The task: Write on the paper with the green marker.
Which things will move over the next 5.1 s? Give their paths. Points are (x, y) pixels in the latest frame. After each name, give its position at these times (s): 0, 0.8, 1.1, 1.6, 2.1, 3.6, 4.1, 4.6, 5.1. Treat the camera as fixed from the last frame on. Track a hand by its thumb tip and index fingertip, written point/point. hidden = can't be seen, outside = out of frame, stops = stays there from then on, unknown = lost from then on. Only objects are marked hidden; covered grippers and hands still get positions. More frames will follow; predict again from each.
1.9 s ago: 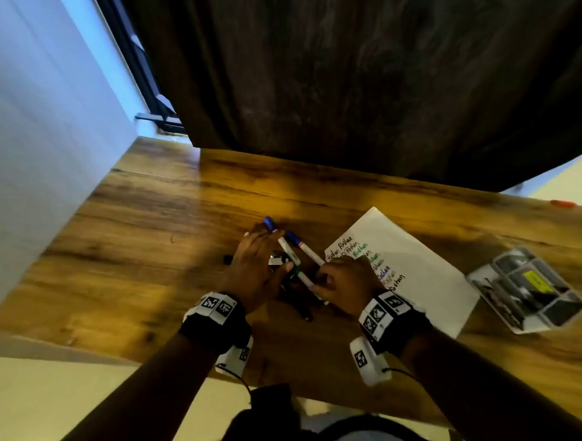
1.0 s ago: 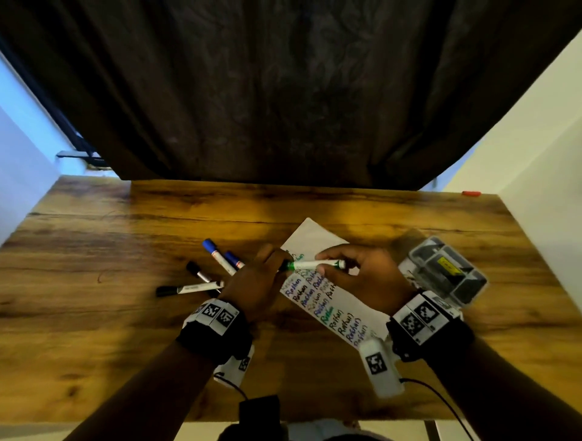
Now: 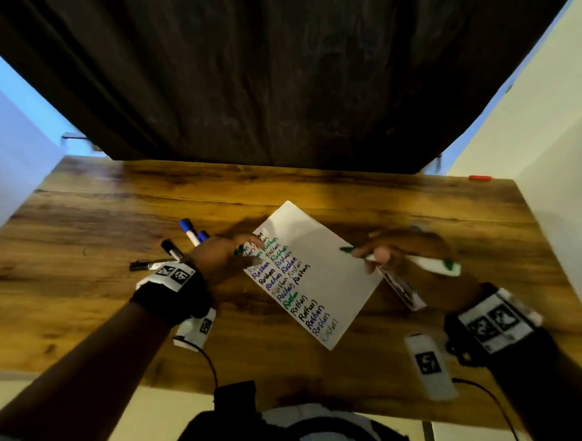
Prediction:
white marker with green cap: (405, 260) (333, 282) (329, 284) (328, 283) (331, 283) (335, 280) (338, 279) (341, 269) (337, 245)
left hand: (259, 259)/(264, 247) (285, 289)/(287, 256) (286, 290)/(288, 256) (286, 291)/(287, 256) (287, 291)/(288, 256) (286, 290)/(287, 258) (286, 291)/(287, 258) (288, 290)/(288, 258) (283, 270)/(280, 235)
right hand: (367, 250)/(349, 250) (316, 287)/(322, 279) (314, 289)/(320, 282) (313, 290)/(319, 282) (315, 288)/(322, 280) (321, 284)/(327, 277) (322, 284)/(331, 274) (324, 270)/(329, 264) (323, 245)/(323, 241)

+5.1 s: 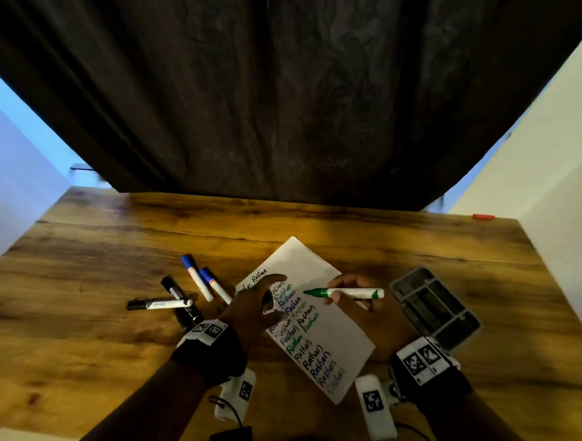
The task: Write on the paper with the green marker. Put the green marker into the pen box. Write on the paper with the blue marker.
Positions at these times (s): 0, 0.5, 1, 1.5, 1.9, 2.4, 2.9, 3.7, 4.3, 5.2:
white marker with green cap: (346, 293) (304, 293) (290, 281) (303, 297) (393, 290) (477, 315) (469, 321) (474, 321) stops
white marker with blue cap and red band: (217, 286) (217, 286) (217, 286) (217, 286) (217, 286) (217, 286) (217, 286) (217, 286) (217, 286) (268, 286)
left hand: (287, 313)/(285, 275) (279, 304)/(291, 272) (269, 291)/(278, 266) (294, 290)/(292, 281) (365, 302)/(365, 277) (382, 304)/(382, 286) (381, 307)/(381, 291) (343, 304)/(342, 289) (192, 305)/(197, 299) (242, 286)/(250, 270)
right hand: (332, 292)/(331, 287) (287, 295)/(285, 290) (268, 283)/(265, 279) (307, 304)/(308, 286) (390, 292)/(400, 305) (481, 311)/(498, 323) (472, 319)/(488, 323) (454, 291)/(481, 261) (235, 300)/(238, 294) (262, 295)/(268, 292)

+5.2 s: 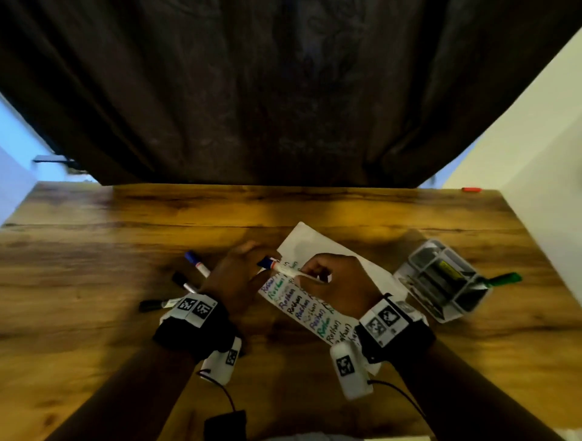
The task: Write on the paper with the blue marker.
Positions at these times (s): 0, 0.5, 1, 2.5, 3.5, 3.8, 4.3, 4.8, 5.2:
white marker with blue cap and red band: (289, 271) (363, 287) (372, 308) (365, 317) (365, 315) (366, 314) (366, 312) stops
left hand: (269, 273)/(275, 257) (346, 289)/(342, 288) (359, 311)/(356, 305) (324, 317)/(325, 288) stops
right hand: (297, 279)/(301, 276) (353, 280)/(350, 293) (367, 303)/(364, 314) (361, 321)/(364, 312) (361, 315)/(363, 310) (362, 314)/(362, 308) (360, 311)/(366, 306) (366, 310)/(367, 305) (361, 311)/(368, 305)

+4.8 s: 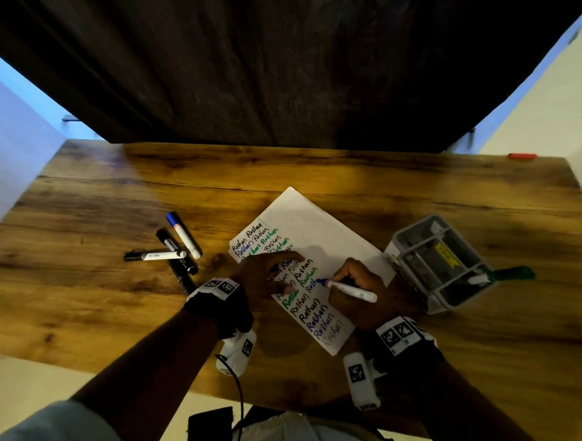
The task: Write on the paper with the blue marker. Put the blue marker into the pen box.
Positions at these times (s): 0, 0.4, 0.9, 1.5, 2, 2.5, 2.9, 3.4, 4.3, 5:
white marker with blue cap and red band: (347, 289) (347, 289) (351, 287) (346, 258) (298, 244) (288, 244) (309, 244) (384, 251) (467, 281) hidden
left hand: (292, 288)/(300, 259) (292, 288)/(300, 258) (293, 288)/(300, 257) (292, 286)/(292, 245) (279, 265)/(280, 227) (271, 258)/(279, 232) (286, 251)/(292, 226) (357, 224)/(359, 222) (494, 278)/(495, 256) (377, 241)/(379, 220)
right hand: (330, 288)/(339, 283) (328, 288)/(339, 283) (334, 285)/(343, 283) (329, 263)/(328, 257) (279, 246)/(275, 239) (261, 244)/(254, 241) (285, 240)/(268, 241) (390, 271)/(395, 244) outside/(576, 293) (489, 243)/(469, 240)

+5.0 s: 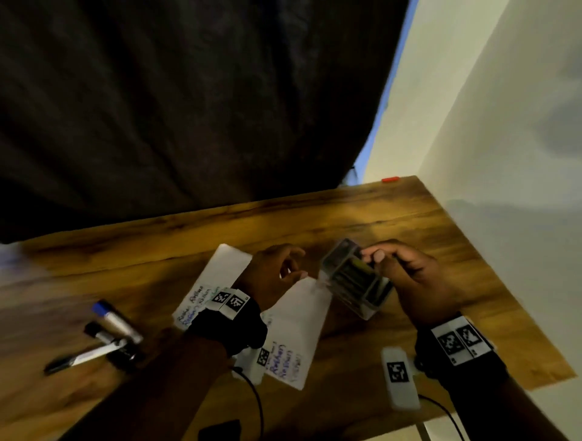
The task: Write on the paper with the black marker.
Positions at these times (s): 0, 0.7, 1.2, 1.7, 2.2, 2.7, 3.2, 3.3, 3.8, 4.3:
all-black marker: (122, 362) (122, 362) (122, 384) (164, 365) (191, 355) (214, 329) (267, 319) (269, 325) (300, 306) (301, 327)
white marker with black cap: (86, 356) (86, 356) (95, 355) (98, 365) (96, 369) stops
left hand: (307, 272)/(304, 254) (77, 362)/(81, 344) (85, 364)/(88, 347) (99, 370)/(105, 350) (112, 373)/(114, 348) (194, 338)/(203, 321) (255, 337)/(249, 332) (267, 346)/(255, 342) (237, 327)/(232, 314) (255, 335)/(246, 311)
right hand: (377, 252)/(364, 253) (121, 385)/(130, 377) (136, 392)/(147, 378) (180, 379)/(192, 369) (205, 367)/(219, 357) (217, 331)/(220, 327) (242, 313)/(237, 329) (243, 323)/(241, 341) (284, 309)/(279, 300) (290, 338)/(288, 323)

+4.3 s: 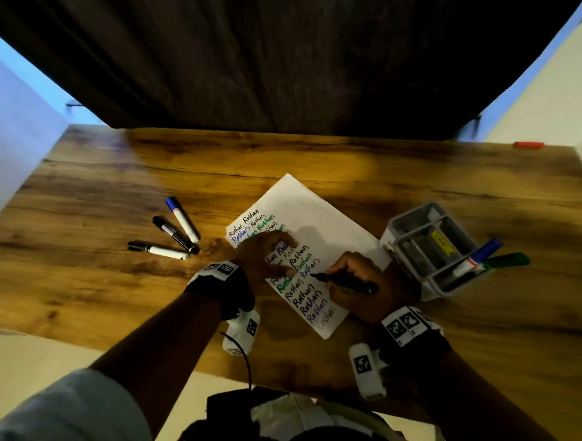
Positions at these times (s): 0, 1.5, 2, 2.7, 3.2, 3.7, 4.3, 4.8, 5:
all-black marker: (346, 282) (349, 274) (342, 275) (341, 276) (344, 274) (342, 271) (347, 271) stops
right hand: (330, 289)/(333, 273) (327, 274)/(328, 263) (319, 283)/(324, 274) (319, 285)/(329, 278) (320, 278)/(327, 270) (322, 277)/(330, 270) (328, 273)/(335, 268) (329, 270)/(336, 267) (329, 267)/(335, 267)

